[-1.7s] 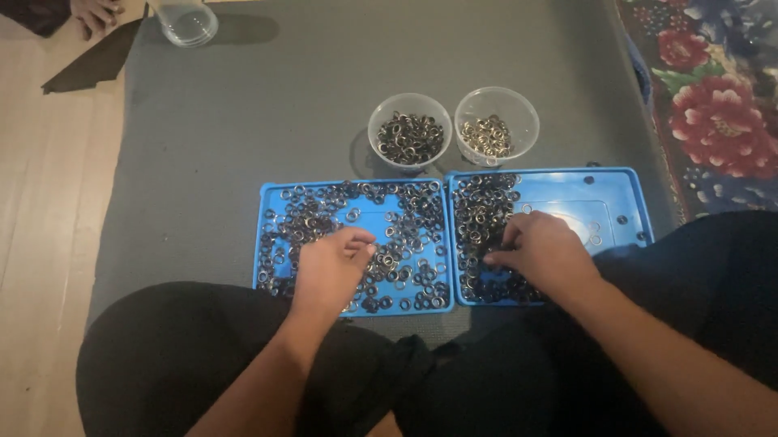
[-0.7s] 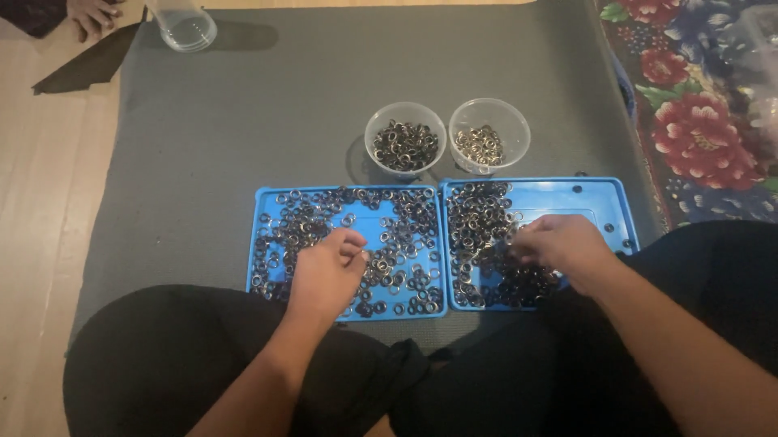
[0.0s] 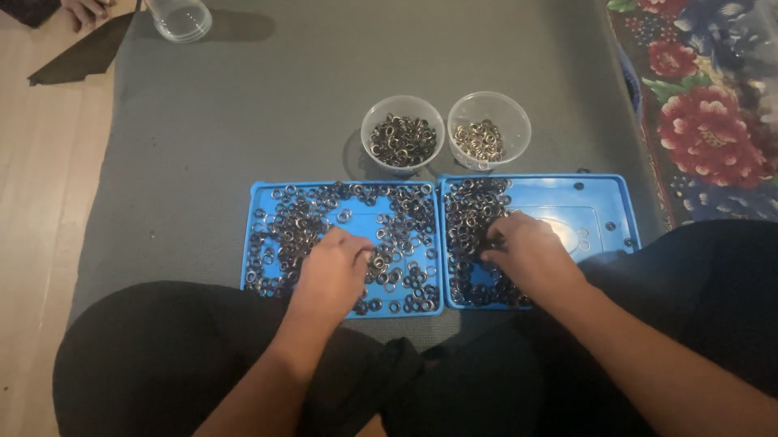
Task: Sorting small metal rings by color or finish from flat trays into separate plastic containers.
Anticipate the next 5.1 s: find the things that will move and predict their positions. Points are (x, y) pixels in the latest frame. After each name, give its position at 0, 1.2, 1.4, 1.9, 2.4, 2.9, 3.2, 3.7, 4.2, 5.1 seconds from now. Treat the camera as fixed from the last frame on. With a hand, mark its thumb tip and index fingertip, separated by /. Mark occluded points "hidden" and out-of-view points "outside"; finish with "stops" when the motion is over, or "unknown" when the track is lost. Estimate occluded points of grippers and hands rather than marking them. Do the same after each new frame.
small bunch of silver metal rings: hidden (515, 228) (520, 218) (511, 130) hidden hidden hidden hidden hidden hidden
left hand: (365, 256)/(371, 249) (373, 247)/(370, 239) (372, 246)/(370, 241) (359, 240)/(361, 232) (362, 234)/(364, 224) (356, 235)/(360, 227) (390, 262)/(385, 248) (405, 275)/(400, 250) (424, 260)/(429, 245) (396, 239)/(406, 233)
right hand: (491, 258)/(494, 237) (513, 229)/(518, 227) (520, 218)/(524, 215) (514, 125)/(514, 124) (501, 125)/(500, 117) (536, 230)/(530, 233) (519, 252)/(506, 247) (504, 262)/(507, 250) (525, 224)/(528, 216) (501, 261)/(504, 239)

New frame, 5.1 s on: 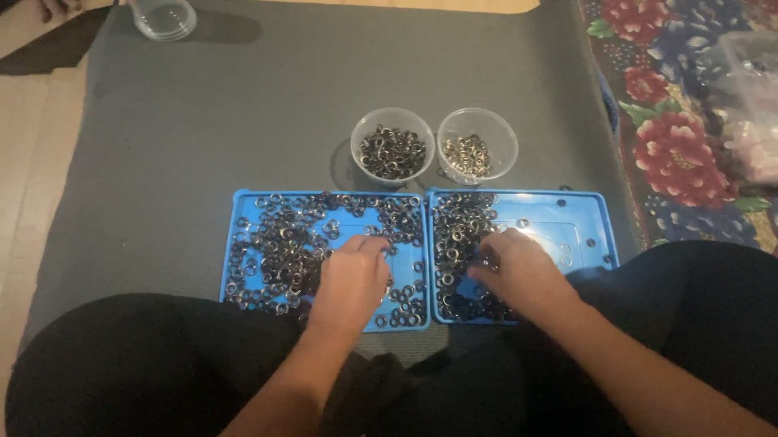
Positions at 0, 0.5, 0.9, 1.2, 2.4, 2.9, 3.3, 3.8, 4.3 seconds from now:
small bunch of silver metal rings: hidden (432, 219) (472, 155) (477, 142) (482, 147) hidden hidden hidden hidden
small bunch of silver metal rings: hidden hidden hidden hidden hidden (491, 254) (488, 177) (477, 148) hidden
left hand: (376, 251)/(386, 245) (438, 222)/(439, 217) (467, 160)/(466, 153) (474, 142)/(469, 137) (488, 154)/(458, 128) (473, 150)/(461, 149) (343, 262)/(344, 242) (336, 252)/(339, 235) (331, 244)/(339, 234)
right hand: (478, 274)/(481, 252) (475, 266)/(484, 262) (491, 272)/(488, 268) (493, 268)/(488, 264) (499, 265)/(491, 261) (500, 262)/(492, 253) (501, 173)/(492, 171) (480, 142)/(482, 146) (483, 136)/(477, 128)

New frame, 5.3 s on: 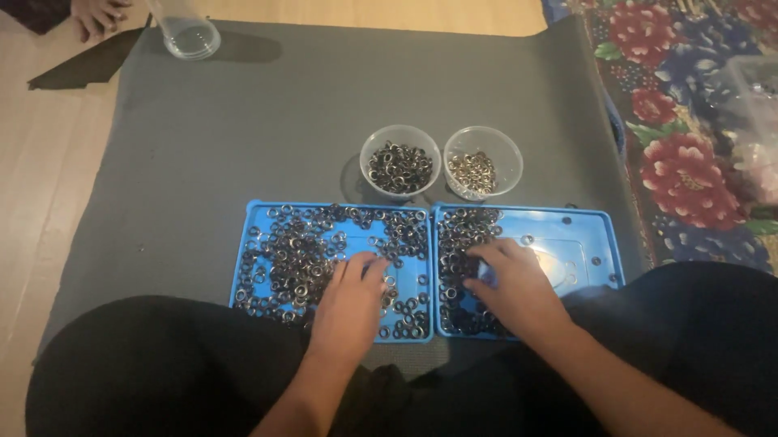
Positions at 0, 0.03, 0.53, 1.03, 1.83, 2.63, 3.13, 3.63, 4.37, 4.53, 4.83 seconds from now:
left hand: (379, 288)/(385, 263) (377, 288)/(385, 263) (376, 276)/(380, 271) (381, 256)/(368, 255) (366, 267)/(371, 259) (361, 266)/(364, 253) (359, 261)/(368, 253) (389, 276)/(390, 271) (358, 249)/(355, 245) (355, 249)/(351, 246) (353, 254)/(351, 247)
right hand: (472, 285)/(469, 254) (473, 287)/(470, 255) (482, 274)/(486, 261) (499, 253)/(492, 246) (472, 259)/(488, 260) (478, 257)/(489, 267) (479, 263)/(485, 263) (475, 293)/(483, 287) (488, 263)/(493, 265) (502, 249)/(490, 259) (512, 241)/(503, 265)

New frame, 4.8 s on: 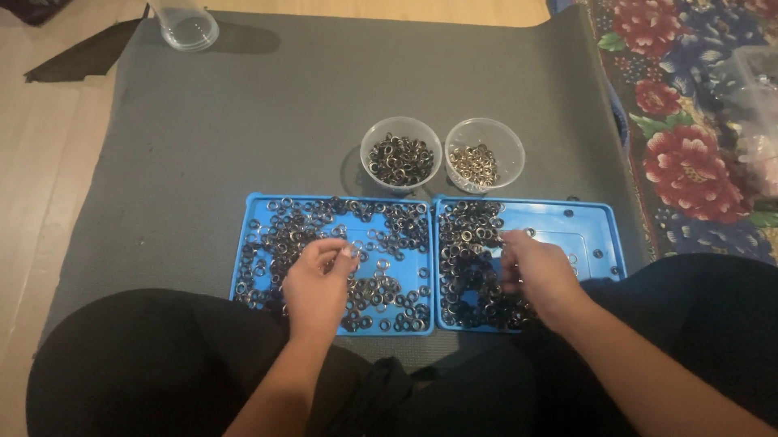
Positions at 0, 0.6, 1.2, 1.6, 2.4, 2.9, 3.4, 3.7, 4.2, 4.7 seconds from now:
left hand: (347, 254)/(345, 247) (391, 302)/(375, 281) (369, 265)/(366, 258) (376, 253)/(366, 267) (348, 259)/(362, 256) (352, 268)/(326, 257) (350, 253)/(340, 259) (353, 251)/(343, 262) (316, 252)/(331, 255) (347, 257)/(328, 262)
right hand: (508, 238)/(500, 262) (468, 289)/(470, 281) (469, 269)/(474, 274) (491, 238)/(499, 249) (472, 260)/(475, 267) (497, 270)/(520, 267) (497, 268)/(519, 268) (496, 266)/(508, 274) (508, 247)/(498, 255) (499, 267)/(512, 270)

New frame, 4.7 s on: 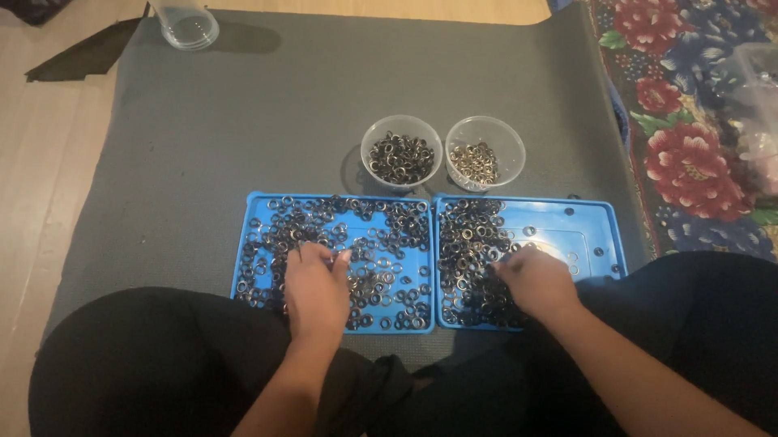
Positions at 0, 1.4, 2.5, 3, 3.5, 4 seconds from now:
left hand: (347, 256)/(328, 261) (362, 263)/(348, 266) (375, 291)/(361, 285) (372, 286)/(361, 287) (342, 241)/(337, 257) (330, 246)/(327, 241)
right hand: (499, 266)/(513, 269) (490, 267)/(499, 265) (477, 286)/(485, 282) (501, 238)/(498, 272) (483, 275)/(498, 272) (489, 253)/(496, 255)

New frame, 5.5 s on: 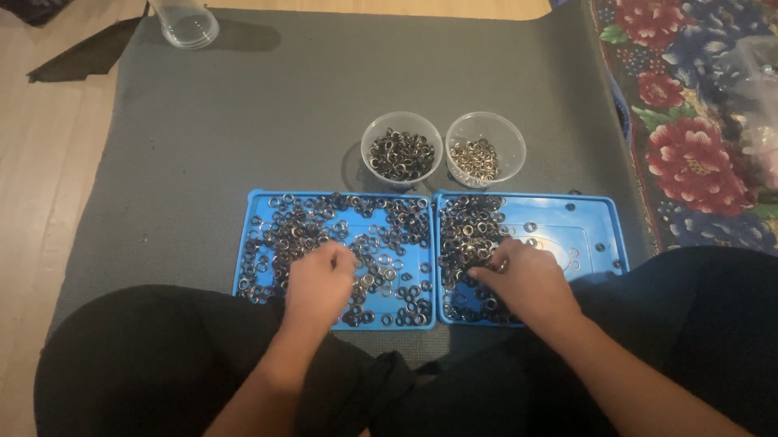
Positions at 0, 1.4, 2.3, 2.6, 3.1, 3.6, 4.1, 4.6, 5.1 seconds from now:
small bunch of metal rings: hidden hidden (502, 262) (519, 261) (504, 260) (498, 259) (502, 251) (498, 263) (494, 259)
left hand: (344, 260)/(357, 270) (336, 242)/(327, 250) (330, 248)/(314, 254) (324, 233)/(315, 249) (320, 235)/(324, 250) (318, 244)/(334, 243) (341, 258)/(327, 259) (324, 237)/(321, 246) (337, 244)/(328, 254)
right hand: (479, 275)/(495, 266) (500, 258)/(508, 278) (491, 237)/(489, 248) (509, 230)/(505, 243) (496, 268)/(508, 278) (491, 267)/(497, 271) (491, 249)/(512, 258) (494, 268)/(504, 284) (489, 262)/(496, 271)

